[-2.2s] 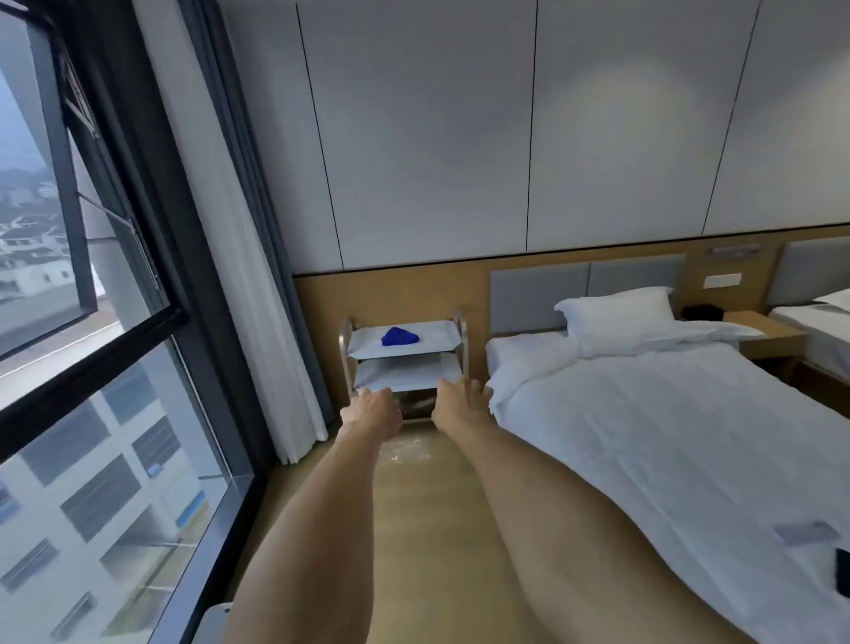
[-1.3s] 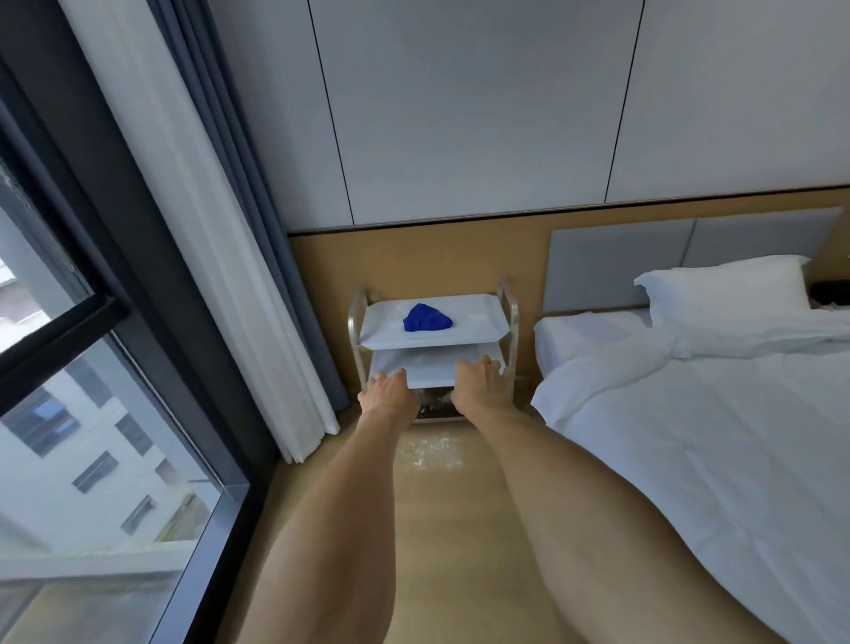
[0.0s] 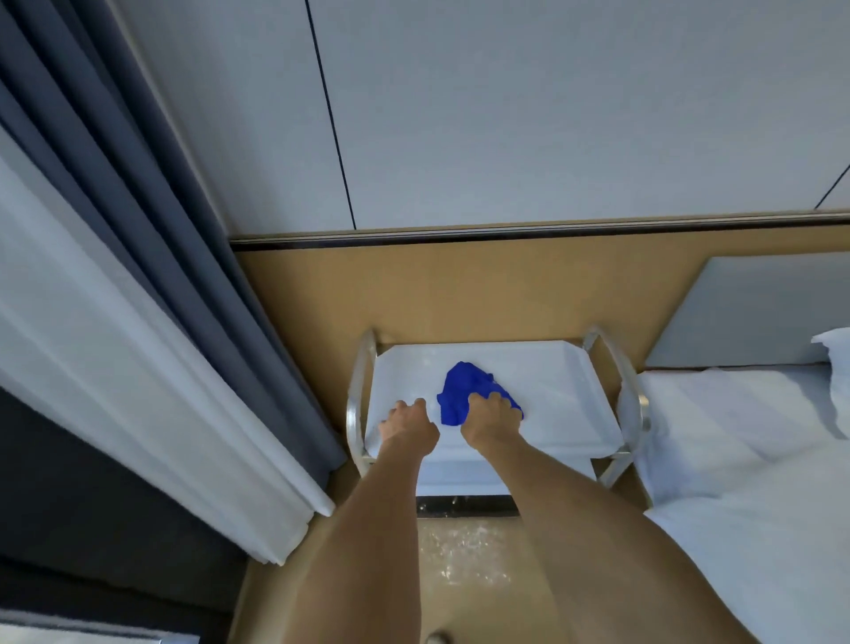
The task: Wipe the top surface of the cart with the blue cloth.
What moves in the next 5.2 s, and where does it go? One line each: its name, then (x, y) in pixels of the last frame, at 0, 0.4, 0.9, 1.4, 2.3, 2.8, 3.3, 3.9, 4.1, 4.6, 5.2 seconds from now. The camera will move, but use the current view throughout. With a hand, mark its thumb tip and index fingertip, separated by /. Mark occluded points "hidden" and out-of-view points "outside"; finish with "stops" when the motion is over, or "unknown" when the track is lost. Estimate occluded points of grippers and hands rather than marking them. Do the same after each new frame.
blue cloth: (470, 392) (470, 392) (470, 392) (459, 374) (411, 358) (407, 426) (409, 409) (455, 430) (491, 431) (466, 360) (500, 419)
left hand: (425, 422)/(422, 405) (418, 366)/(416, 358) (377, 355)/(372, 333) (369, 341)/(368, 325) (372, 338)/(365, 326) (365, 341)/(362, 327) (365, 342)/(364, 328) (365, 341)/(366, 334) (379, 348)/(379, 335) (410, 383)/(406, 370) (424, 380)/(422, 365)
right hand: (472, 424)/(476, 412) (466, 378)/(472, 370) (453, 385)/(467, 370) (436, 370)/(447, 362) (384, 357)/(392, 346) (380, 424)/(386, 412) (387, 414)/(395, 398) (438, 428)/(447, 417) (466, 424)/(483, 417) (447, 359)/(454, 347) (480, 413)/(490, 400)

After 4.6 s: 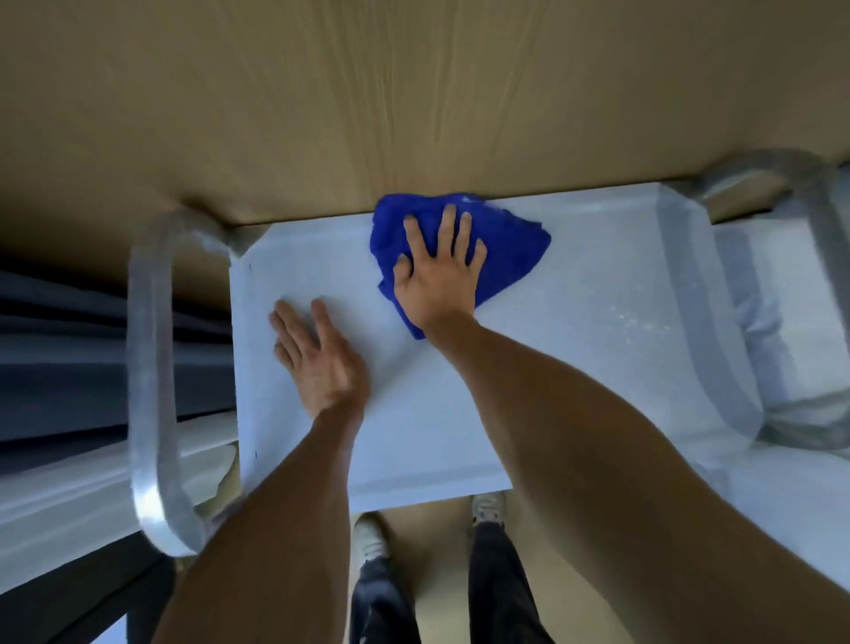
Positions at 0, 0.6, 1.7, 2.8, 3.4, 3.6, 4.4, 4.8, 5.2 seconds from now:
blue cloth: (454, 252) (533, 391) (649, 222) (690, 245) (711, 310) (694, 228) (627, 344) (487, 272) (315, 420)
left hand: (331, 337)/(317, 302) (364, 329)/(353, 285) (511, 256)/(482, 236) (517, 254)/(490, 236) (515, 249)/(485, 228) (519, 257)/(492, 234) (292, 275)/(262, 216) (171, 268)/(143, 282) (168, 268)/(147, 280)
right hand: (412, 262)/(424, 225) (493, 394)/(513, 358) (610, 220)/(625, 198) (677, 240)/(705, 223) (683, 318)/(703, 293) (660, 243)/(680, 216) (585, 358)/(620, 324) (429, 293)/(459, 255) (259, 497)/(265, 452)

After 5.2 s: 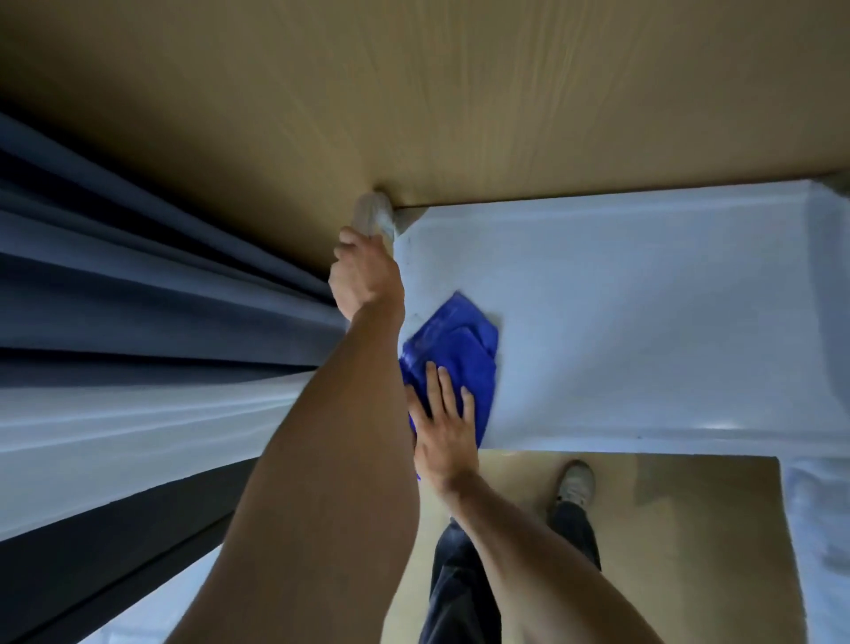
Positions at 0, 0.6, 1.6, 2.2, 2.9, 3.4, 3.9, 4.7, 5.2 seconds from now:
blue cloth: (453, 368) (471, 378) (786, 421) outside (835, 319) (740, 214) (515, 241) outside (641, 233)
left hand: (370, 236)/(351, 245) (378, 248)/(345, 235) (540, 336)/(503, 287) (670, 343)/(612, 271) (634, 337)/(559, 275) (622, 331)/(545, 281) (561, 335)/(529, 296) (658, 344)/(589, 281) (596, 298)/(572, 267)
right hand: (409, 420)/(413, 388) (412, 416)/(431, 381) (760, 418)/(803, 415) outside (796, 318)/(820, 299) (714, 211)/(724, 191) (515, 228)/(514, 220) outside (639, 219)/(641, 208)

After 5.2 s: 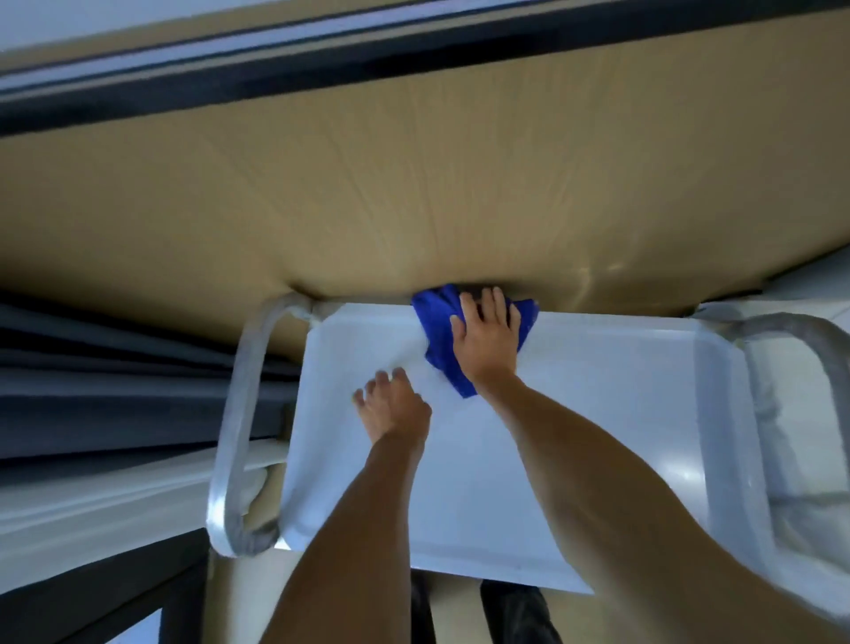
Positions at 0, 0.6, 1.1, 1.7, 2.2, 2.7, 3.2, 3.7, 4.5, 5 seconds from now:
blue cloth: (467, 328) (332, 338) (311, 450) (451, 464) (656, 483) (688, 356) (665, 497) (653, 508) (675, 534) (715, 534)
left hand: (413, 395)/(395, 365) (229, 332)/(213, 348) (223, 331)/(205, 340) (250, 335)/(213, 302) (381, 402)/(365, 358) (512, 439)/(480, 385) (505, 486)/(494, 466) (500, 499)/(485, 497) (528, 554)/(510, 527) (528, 557)/(506, 526)
right hand: (460, 317)/(470, 304) (305, 359)/(311, 330) (268, 521)/(272, 479) (429, 485)/(450, 456) (631, 485)/(664, 474) (692, 355)/(711, 335) (644, 517)/(663, 493) (652, 524)/(672, 499) (702, 563)/(723, 535) (753, 576)/(770, 544)

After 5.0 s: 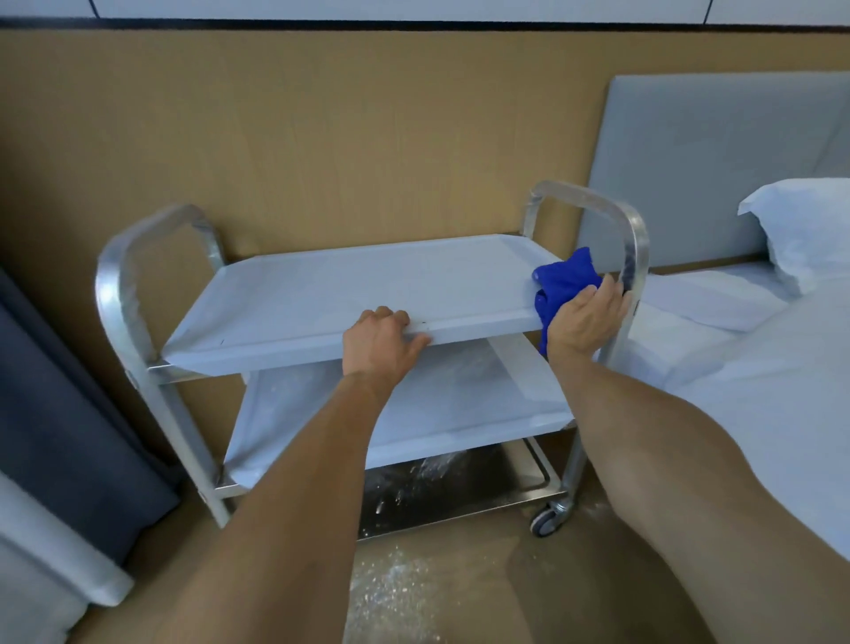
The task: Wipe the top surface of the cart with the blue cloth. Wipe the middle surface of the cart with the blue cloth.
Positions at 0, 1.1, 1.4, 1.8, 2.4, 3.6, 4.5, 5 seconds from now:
blue cloth: (567, 289) (345, 317) (185, 335) (278, 336) (598, 281) (168, 351) (386, 412) (504, 437)
left hand: (423, 329)/(402, 322) (139, 360)/(111, 350) (116, 381)/(108, 353) (210, 404)/(143, 398) (267, 405)/(207, 377) (142, 404)/(141, 388) (278, 399)/(282, 411) (464, 344)/(458, 340)
right hand: (600, 291)/(604, 283) (323, 344)/(341, 313) (160, 372)/(153, 326) (300, 353)/(299, 317) (598, 304)/(618, 293) (151, 364)/(170, 346) (410, 418)/(420, 401) (521, 423)/(526, 429)

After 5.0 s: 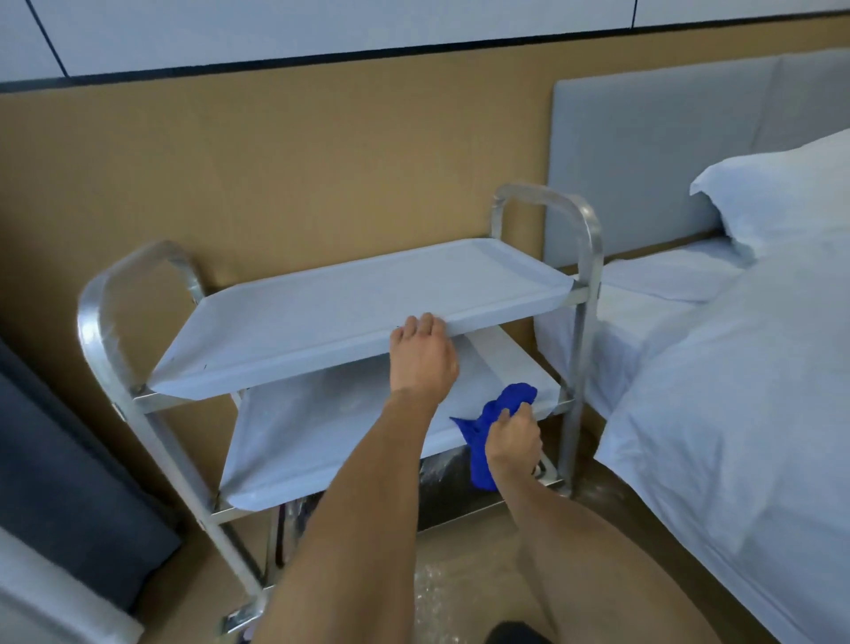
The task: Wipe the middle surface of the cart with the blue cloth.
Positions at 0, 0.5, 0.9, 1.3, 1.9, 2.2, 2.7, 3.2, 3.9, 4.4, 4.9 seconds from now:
blue cloth: (493, 426) (529, 359) (526, 375) (522, 377) (450, 394) (514, 382) (397, 413) (519, 381) (446, 406) (305, 437) (273, 461)
left hand: (441, 340)/(435, 338) (380, 413)/(378, 423) (230, 472)/(175, 490) (389, 436)/(377, 414) (435, 429)/(436, 426) (422, 426)/(417, 408) (389, 454)/(391, 455) (393, 459)/(400, 452) (244, 499)/(236, 485) (187, 478)/(196, 489) (180, 480)/(183, 489)
right hand: (507, 411)/(512, 417) (520, 364)/(541, 345) (497, 389)/(511, 375) (504, 382)/(516, 377) (441, 410)/(452, 397) (520, 384)/(538, 363) (402, 436)/(406, 414) (521, 389)/(533, 377) (450, 409)/(466, 391) (293, 464)/(304, 431) (287, 471)/(299, 446)

